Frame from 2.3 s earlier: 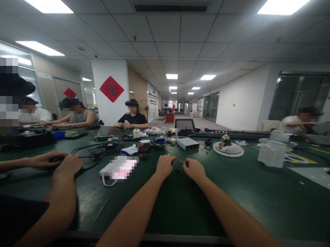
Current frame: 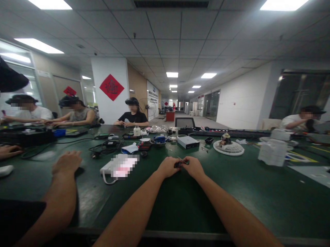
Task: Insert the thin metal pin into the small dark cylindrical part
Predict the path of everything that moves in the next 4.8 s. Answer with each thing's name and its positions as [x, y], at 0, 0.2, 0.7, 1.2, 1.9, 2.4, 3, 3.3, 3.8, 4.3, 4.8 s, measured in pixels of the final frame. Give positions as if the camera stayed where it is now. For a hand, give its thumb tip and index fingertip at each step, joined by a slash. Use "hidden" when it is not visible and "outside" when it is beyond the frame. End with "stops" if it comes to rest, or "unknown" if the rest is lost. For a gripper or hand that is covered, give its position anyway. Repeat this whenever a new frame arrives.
thin metal pin: [181, 159] [181, 159] [182, 162] [181, 163] [181, 163] [178, 164] stops
left hand: [180, 169]/[182, 163] [180, 169]/[182, 163] [180, 170]/[182, 164] [178, 169]/[182, 165] [178, 169]/[181, 164] [173, 164]/[172, 161] [173, 164]/[174, 162] stops

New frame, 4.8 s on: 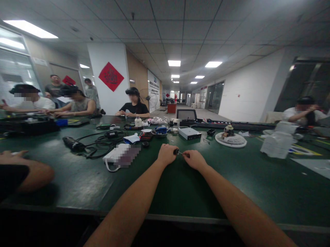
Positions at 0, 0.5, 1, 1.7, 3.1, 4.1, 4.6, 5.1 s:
right hand: [184, 155]/[182, 155] [182, 155]/[181, 155] [182, 155]/[181, 156] [181, 156]/[180, 157] [181, 157]/[179, 159] [181, 156]/[180, 156] [178, 158]/[177, 160] [178, 157]/[177, 157]

